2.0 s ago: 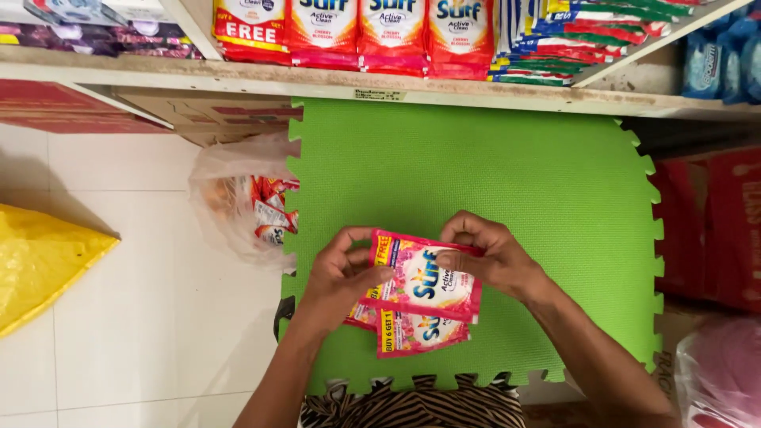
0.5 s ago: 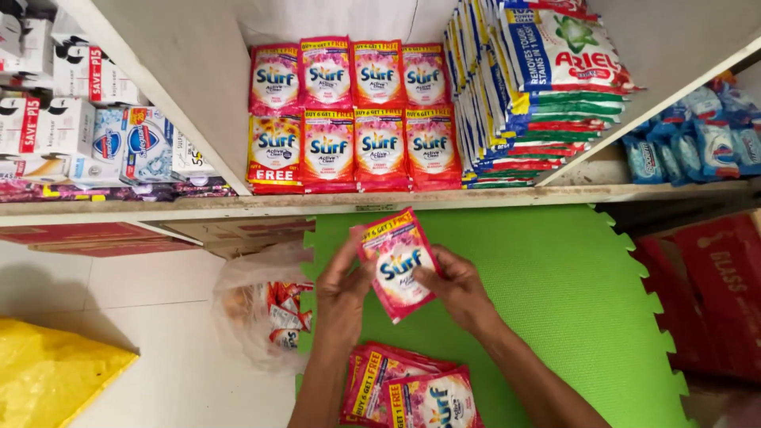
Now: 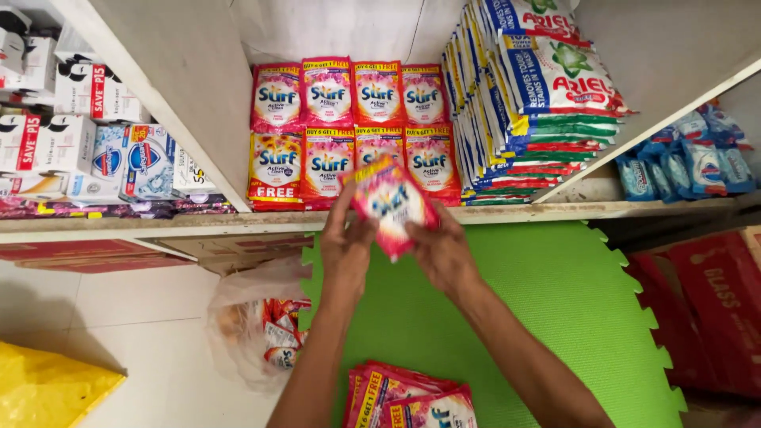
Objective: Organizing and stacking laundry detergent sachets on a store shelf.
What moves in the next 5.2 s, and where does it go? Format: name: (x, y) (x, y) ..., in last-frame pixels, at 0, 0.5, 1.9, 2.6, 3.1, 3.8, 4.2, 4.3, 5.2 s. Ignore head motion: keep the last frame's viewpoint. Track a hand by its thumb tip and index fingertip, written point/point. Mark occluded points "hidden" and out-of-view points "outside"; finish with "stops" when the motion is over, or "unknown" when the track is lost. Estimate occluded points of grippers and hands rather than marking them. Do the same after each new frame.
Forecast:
pink Surf detergent sachet: (390, 207) (419, 93) (431, 101) stops
pink Surf detergent sachet: (433, 413) (433, 413) (433, 413) (433, 413) (414, 411) (380, 361) (367, 332) (359, 320) (292, 154)
left hand: (376, 223)/(352, 184) (389, 207)/(369, 166) (393, 273)/(393, 246) (395, 401)/(390, 388) outside (366, 360)/(343, 320) (361, 344)/(349, 306) (358, 340)/(343, 297) (310, 240)/(286, 197)
right hand: (409, 224)/(413, 196) (420, 109)/(433, 84) (394, 202)/(393, 180) (441, 415)/(436, 384) outside/(456, 423) (408, 361)/(391, 324) (390, 335)/(374, 303) (386, 332)/(367, 293) (303, 171)/(301, 135)

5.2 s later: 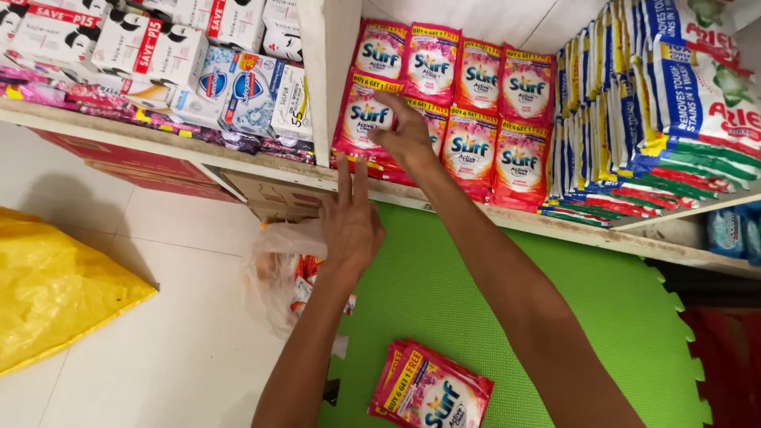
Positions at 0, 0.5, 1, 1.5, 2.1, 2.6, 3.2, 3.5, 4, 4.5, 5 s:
pink Surf detergent sachet: (438, 394) (438, 394) (438, 394) (438, 394) (442, 396) (435, 352) (433, 177) (419, 134) (417, 125) (425, 138) (425, 138)
left hand: (371, 206)/(359, 159) (372, 206)/(359, 159) (369, 205)/(354, 161) (409, 374)/(405, 356) (427, 401)/(410, 374) (417, 365)/(396, 320) (407, 208)/(411, 176) (390, 157)/(397, 127) (406, 167)/(398, 140) (413, 159)/(396, 130) (428, 299)/(417, 268)
right hand: (373, 136)/(377, 99) (374, 140)/(370, 125) (382, 137)/(381, 116) (453, 365)/(448, 344) (457, 393)/(457, 381) (461, 363)/(440, 321) (454, 203)/(448, 162) (432, 149)/(432, 117) (432, 142)/(429, 107) (448, 217)/(445, 190) (460, 365)/(456, 341)

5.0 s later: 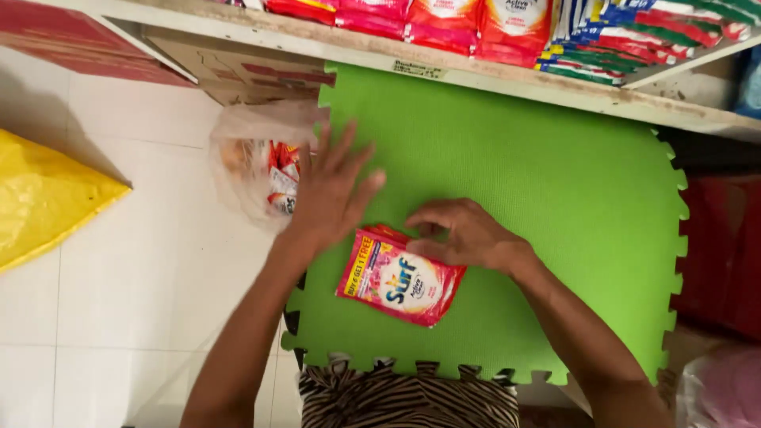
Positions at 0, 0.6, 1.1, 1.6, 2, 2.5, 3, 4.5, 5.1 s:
pink Surf detergent sachet: (372, 13) (372, 13) (372, 13) (372, 13) (372, 13) (372, 13) (372, 13) (372, 13) outside
pink Surf detergent sachet: (400, 279) (392, 287) (391, 274) (404, 269) (423, 192) (466, 15) outside outside outside
left hand: (379, 181)/(367, 146) (379, 294)/(361, 253) (370, 280)/(351, 249) (373, 249)/(350, 200) (405, 217)/(392, 160) (419, 64)/(421, 7) (394, 11)/outside (369, 48)/(385, 1) (369, 21)/(370, 7)
right hand: (412, 249)/(411, 225) (407, 284)/(414, 255) (407, 284)/(420, 275) (420, 274)/(396, 233) (439, 201)/(424, 163) (475, 53)/outside outside (476, 7)/outside (473, 10)/outside

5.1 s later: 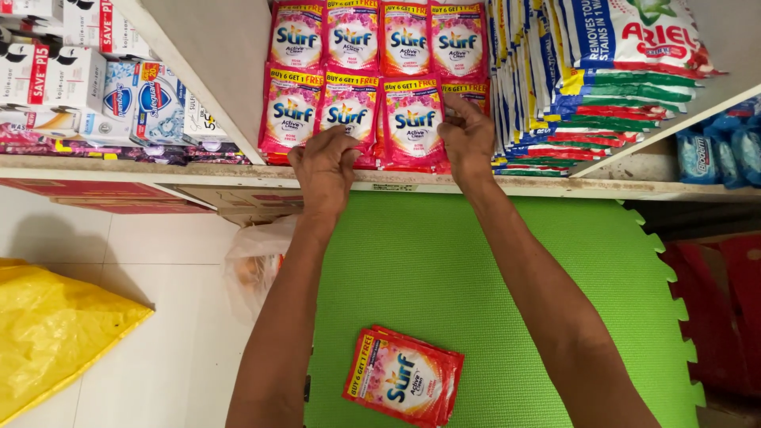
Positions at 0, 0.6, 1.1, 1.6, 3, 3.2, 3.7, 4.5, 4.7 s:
pink Surf detergent sachet: (348, 114) (352, 119) (346, 123) (350, 141) (364, 243) (366, 244) (362, 239) (368, 238) (370, 238)
left hand: (355, 152)/(353, 143) (342, 139)/(344, 133) (357, 166)/(356, 160) (363, 178)/(344, 160) (364, 257)/(353, 227) (362, 258)/(354, 224) (359, 252)/(353, 218) (366, 250)/(357, 219) (367, 249)/(359, 216)
right hand: (439, 128)/(439, 97) (382, 117)/(377, 118) (373, 139)/(369, 120) (381, 152)/(369, 120) (417, 229)/(408, 234) (420, 239)/(409, 238) (421, 258)/(397, 232) (417, 257)/(395, 213) (418, 257)/(396, 214)

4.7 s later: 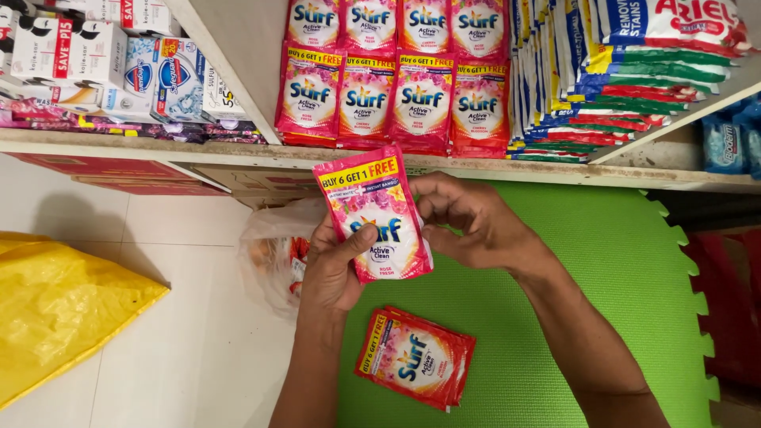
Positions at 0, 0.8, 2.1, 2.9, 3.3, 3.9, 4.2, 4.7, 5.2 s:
pink Surf detergent sachet: (375, 218) (376, 218) (352, 103) stops
orange-red Surf detergent sachet: (414, 357) (414, 357) (414, 357) (414, 357) (414, 357) (411, 365) (406, 340) (413, 308) (442, 179)
left hand: (372, 229)/(364, 199) (372, 227)/(366, 199) (383, 158)/(365, 96) (393, 178)/(390, 127) (401, 270)/(390, 232) (401, 357)/(388, 340) (400, 341)/(384, 311) (369, 301)/(351, 268) (410, 181)/(402, 148)
right hand: (421, 237)/(400, 194) (416, 238)/(397, 196) (428, 148)/(423, 129) (425, 186)/(431, 178) (434, 315)/(434, 280) (419, 364)/(419, 334) (428, 358)/(425, 338) (440, 312)/(434, 303) (479, 213)/(483, 182)

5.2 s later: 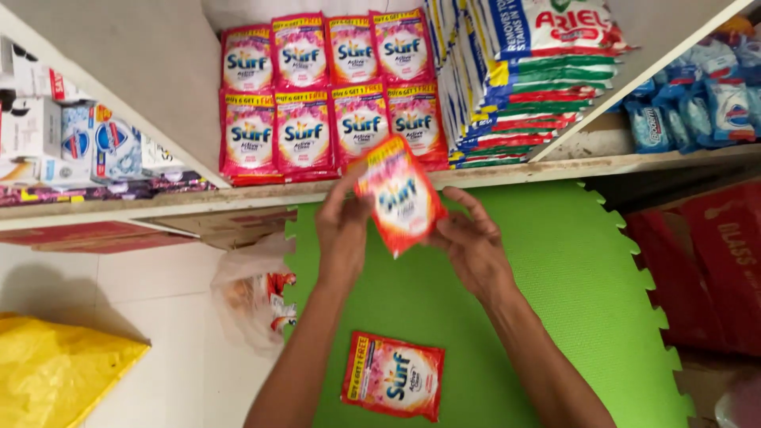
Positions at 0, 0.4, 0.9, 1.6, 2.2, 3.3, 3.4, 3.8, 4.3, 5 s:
orange-red Surf detergent sachet: (398, 195) (399, 120) (409, 119) (406, 115) (417, 117) stops
orange-red Surf detergent sachet: (394, 376) (394, 376) (394, 376) (394, 376) (394, 376) (375, 368) (368, 356) (357, 320) (350, 285) (309, 64)
left hand: (371, 199)/(361, 167) (375, 121)/(378, 90) (393, 121)/(391, 86) (411, 164)/(407, 109) (355, 302)/(342, 262) (363, 361)/(317, 308) (353, 356)/(307, 308) (334, 322)/(339, 312) (334, 283)/(335, 266) (288, 159)/(260, 108)
right hand: (440, 225)/(441, 195) (422, 167)/(426, 148) (425, 168)/(428, 150) (419, 180)/(424, 158) (405, 305)/(401, 280) (367, 354)/(374, 338) (370, 348)/(374, 336) (378, 307)/(372, 296) (369, 291)/(362, 256) (329, 78)/(319, 35)

